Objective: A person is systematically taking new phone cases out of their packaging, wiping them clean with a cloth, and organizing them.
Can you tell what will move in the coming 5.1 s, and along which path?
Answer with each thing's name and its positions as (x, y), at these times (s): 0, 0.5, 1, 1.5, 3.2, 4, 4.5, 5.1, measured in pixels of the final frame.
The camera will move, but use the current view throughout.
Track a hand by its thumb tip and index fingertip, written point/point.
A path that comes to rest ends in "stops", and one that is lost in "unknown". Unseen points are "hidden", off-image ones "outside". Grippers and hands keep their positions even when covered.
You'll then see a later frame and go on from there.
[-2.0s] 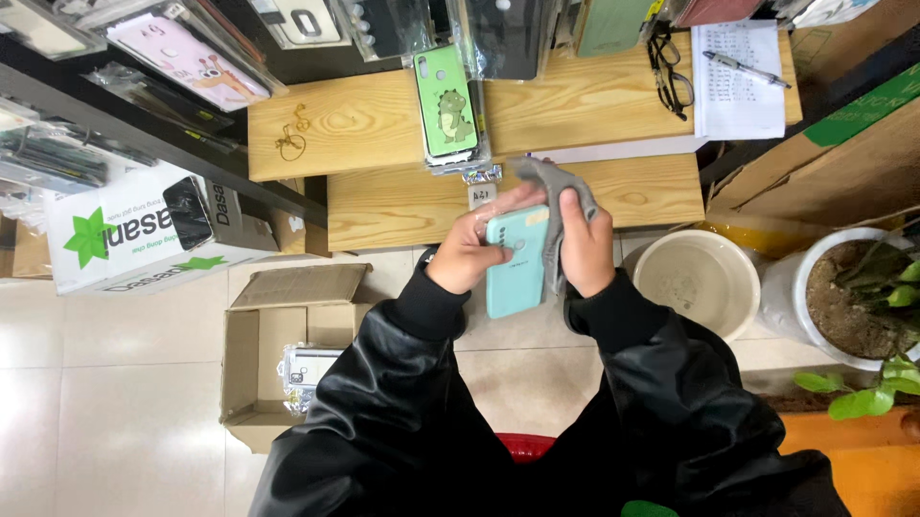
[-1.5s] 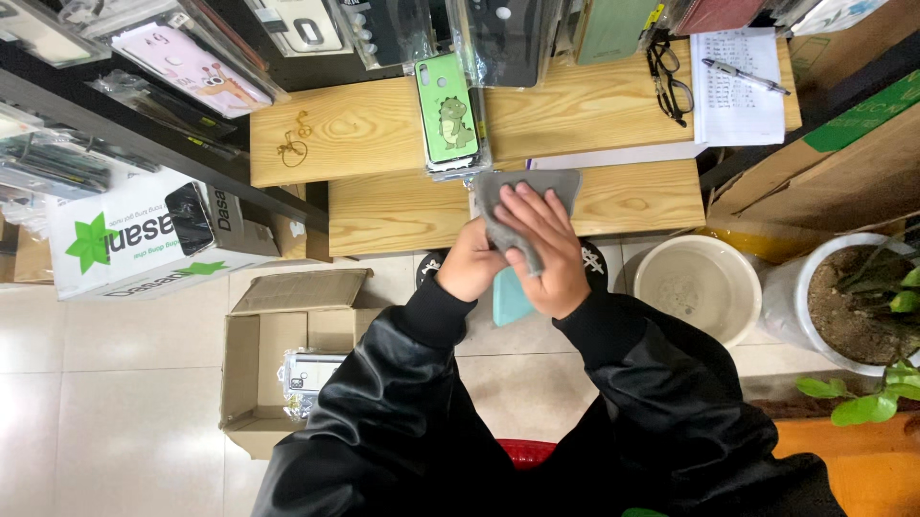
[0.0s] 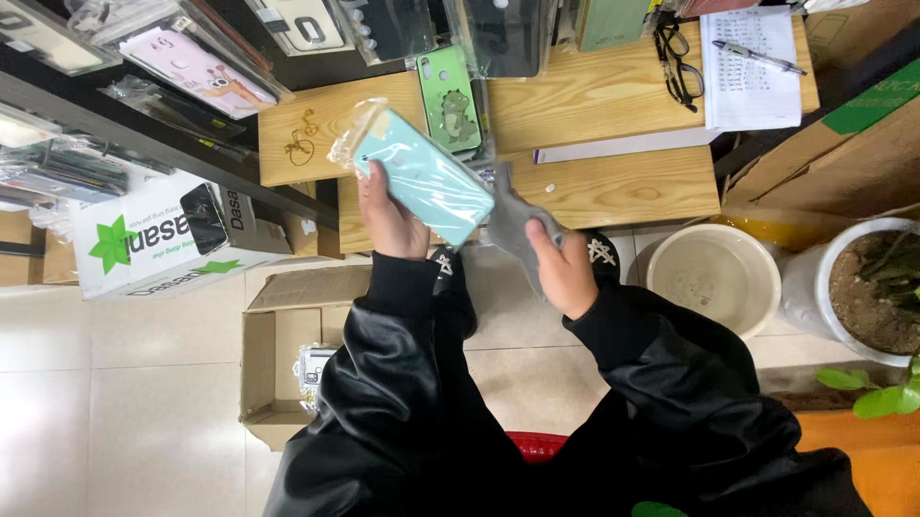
mint green phone case in clear wrapper: (423, 177) (462, 168) (493, 178) (505, 172) (518, 178) (546, 208) (544, 207) (531, 224)
gray cleaning cloth: (517, 227) (539, 221) (583, 185) (512, 222) (556, 209) (580, 239) (581, 234) (568, 255)
left hand: (374, 163)/(377, 145) (494, 195)/(488, 172) (523, 209)/(516, 181) (462, 188)/(507, 176) (354, 338)/(336, 314) (224, 343)/(224, 333) unknown
right hand: (531, 219)/(522, 248) (550, 218)/(533, 211) (606, 201)/(593, 200) (477, 276)/(470, 224) (534, 204)/(539, 191) (554, 224)/(558, 211) (552, 224)/(556, 213) (537, 251)/(552, 223)

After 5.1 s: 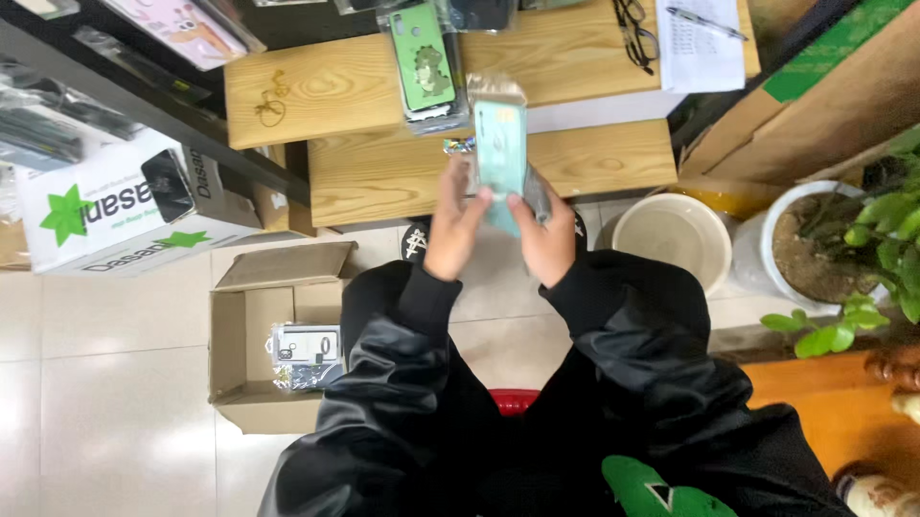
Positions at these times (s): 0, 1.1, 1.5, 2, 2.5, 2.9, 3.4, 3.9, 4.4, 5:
mint green phone case in clear wrapper: (502, 162) (510, 233) (447, 173) (491, 186) (518, 235) (499, 227) (486, 217) (484, 215) (485, 225) (472, 226)
gray cleaning cloth: (536, 194) (525, 152) (504, 198) (493, 196) (534, 158) (562, 165) (507, 177) (499, 190) (506, 189) (492, 182)
left hand: (491, 184)/(460, 149) (514, 241)/(513, 188) (443, 179)/(449, 151) (453, 191)/(493, 175) (521, 242)/(525, 189) (489, 228)/(484, 164) (499, 214)/(506, 209) (498, 209)/(502, 216) (498, 219)/(505, 210) (465, 187)/(469, 166)
right hand: (508, 189)/(521, 165) (534, 183)/(511, 134) (489, 261)/(481, 200) (474, 243)/(462, 194) (540, 170)/(530, 132) (579, 145)/(583, 146) (496, 222)/(481, 175) (504, 196)/(487, 162) (497, 207)/(481, 175) (494, 211)/(487, 166)

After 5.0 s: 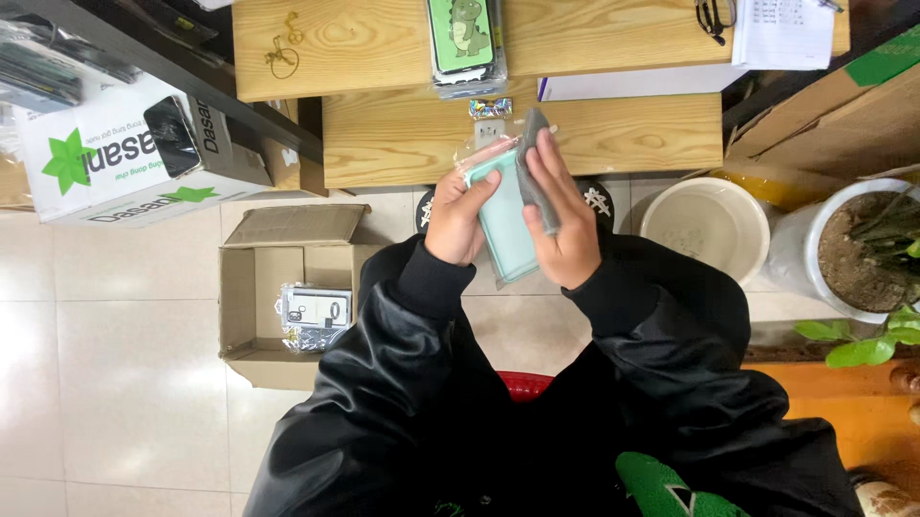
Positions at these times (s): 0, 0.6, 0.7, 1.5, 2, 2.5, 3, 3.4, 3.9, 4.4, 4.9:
mint green phone case in clear wrapper: (503, 213) (473, 156) (467, 152) (475, 144) (527, 174) (468, 171) (479, 167) (506, 151) (559, 229) (461, 149) (537, 189)
gray cleaning cloth: (533, 169) (552, 201) (548, 208) (497, 222) (531, 191) (590, 161) (573, 152) (500, 193) (596, 143) (530, 196) (587, 149)
left hand: (499, 169)/(505, 143) (427, 102)/(444, 82) (418, 97)/(438, 77) (427, 142)/(476, 117) (491, 171)/(516, 143) (452, 152)/(447, 129) (456, 147)/(457, 124) (478, 165)/(517, 149) (549, 213)/(564, 173) (450, 149)/(445, 123) (533, 193)/(535, 164)
right hand: (533, 203)/(529, 149) (573, 162)/(581, 181) (562, 170)/(583, 204) (462, 283)/(446, 228) (518, 220)/(501, 167) (648, 118)/(610, 115) (571, 165)/(573, 140) (485, 252)/(480, 190) (619, 146)/(606, 110) (539, 214)/(526, 170) (583, 172)/(585, 124)

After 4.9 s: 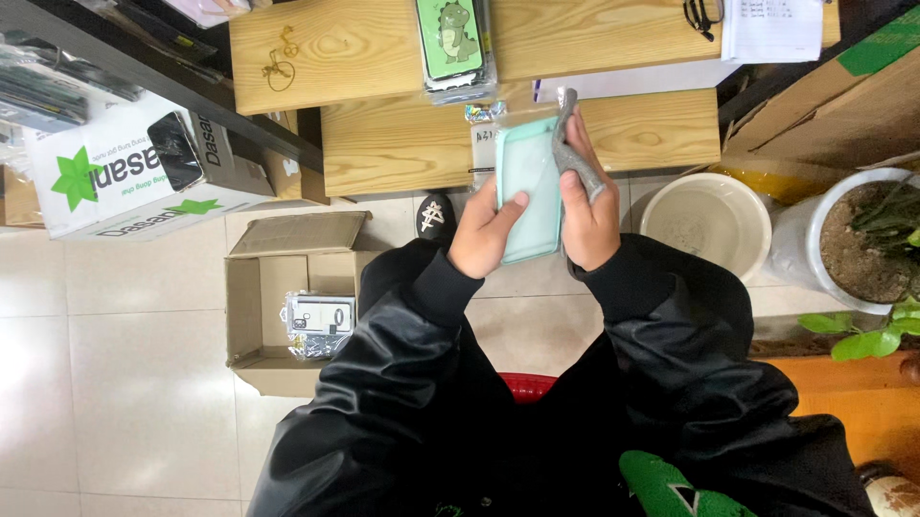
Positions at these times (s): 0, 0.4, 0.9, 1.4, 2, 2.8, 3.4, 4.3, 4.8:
mint green phone case in clear wrapper: (528, 190) (521, 192) (466, 177) (518, 220) (517, 184) (539, 127) (520, 151) (514, 164) (481, 118)
gray cleaning cloth: (574, 148) (601, 146) (499, 220) (551, 161) (613, 142) (628, 133) (592, 151) (535, 102) (499, 164)
left hand: (523, 193)/(525, 165) (527, 186)/(524, 143) (446, 159)/(457, 132) (506, 188)/(509, 147) (493, 183)/(497, 148) (495, 126)/(506, 90) (517, 142)/(511, 112) (488, 139)/(521, 121) (444, 118)/(482, 96)
right hand: (571, 171)/(571, 123) (621, 131)/(619, 129) (505, 278)/(486, 228) (560, 207)/(544, 148) (649, 119)/(631, 108) (664, 104)/(640, 93) (618, 130)/(613, 114) (494, 185)/(485, 116) (479, 245)/(445, 195)

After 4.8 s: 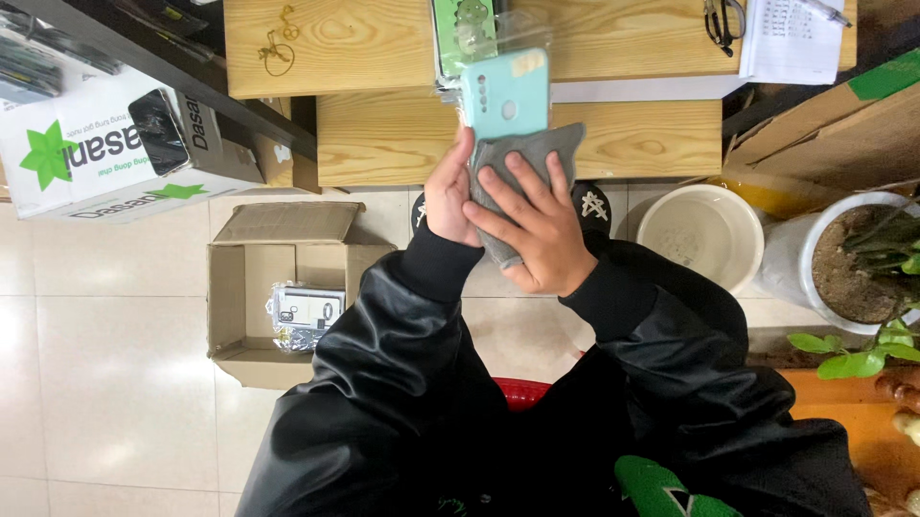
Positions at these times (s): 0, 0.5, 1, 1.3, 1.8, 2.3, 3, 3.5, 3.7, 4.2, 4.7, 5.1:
mint green phone case in clear wrapper: (507, 132) (418, 95) (500, 131) (502, 142) (445, 107) (472, 15) (478, 10) stops
gray cleaning cloth: (520, 180) (505, 242) (540, 203) (540, 181) (589, 142) (617, 128) (598, 122) (605, 129) (595, 128) (596, 130) (585, 128) (576, 128)
left hand: (465, 126)/(506, 105) (371, 92)/(407, 49) (479, 123)/(486, 117) (486, 133)/(503, 126) (437, 104)/(440, 91) (465, 4)/outside (563, 156)/(582, 129) (579, 199)/(604, 133) (572, 160)/(585, 147) (592, 189)/(598, 158) (577, 144)/(588, 137) (567, 134)/(575, 123)
right hand: (494, 263)/(461, 208) (539, 245)/(512, 219) (534, 251)/(512, 208) (530, 237)/(521, 184) (623, 126)/(617, 118) (663, 97)/(649, 107) (665, 106)/(605, 89) (687, 102)/(625, 70) (675, 94)/(614, 74) (648, 106)/(615, 83) (621, 120)/(615, 102) (579, 143)/(587, 125)

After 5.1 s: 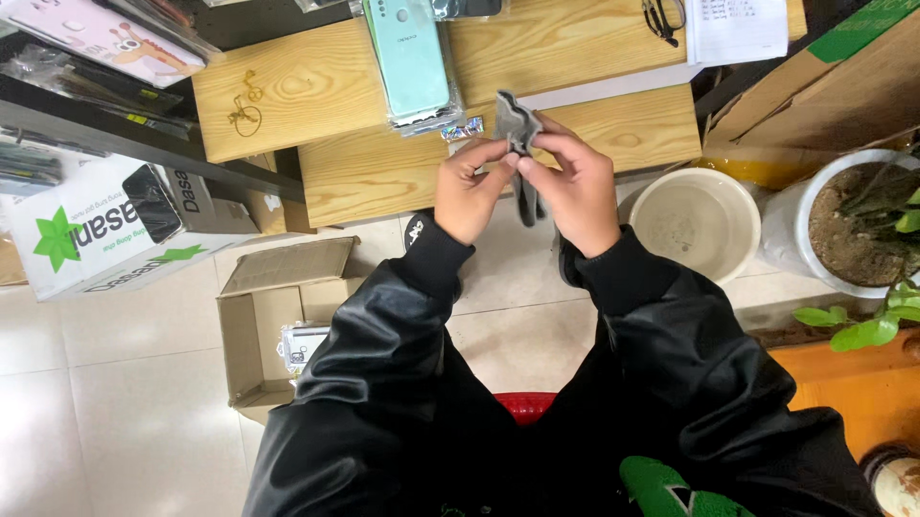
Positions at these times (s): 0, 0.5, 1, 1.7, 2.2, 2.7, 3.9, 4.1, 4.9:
gray cleaning cloth: (519, 148) (516, 159) (514, 165) (525, 177) (510, 151) (522, 128) (513, 157) (522, 143) (522, 177)
left hand: (511, 155)/(517, 144) (515, 162)/(520, 154) (506, 151)/(508, 149) (515, 160)/(516, 153) (411, 134)/(406, 126) (383, 108)/(391, 124) (516, 155)/(515, 152) (526, 165)/(515, 146) (498, 142)/(485, 123)
right hand: (524, 162)/(529, 144) (516, 164)/(522, 153) (525, 162)/(530, 156) (533, 171)/(536, 160) (600, 114)/(607, 101) (668, 84)/(656, 109) (521, 167)/(523, 149) (527, 169)/(520, 149) (553, 147)/(540, 138)

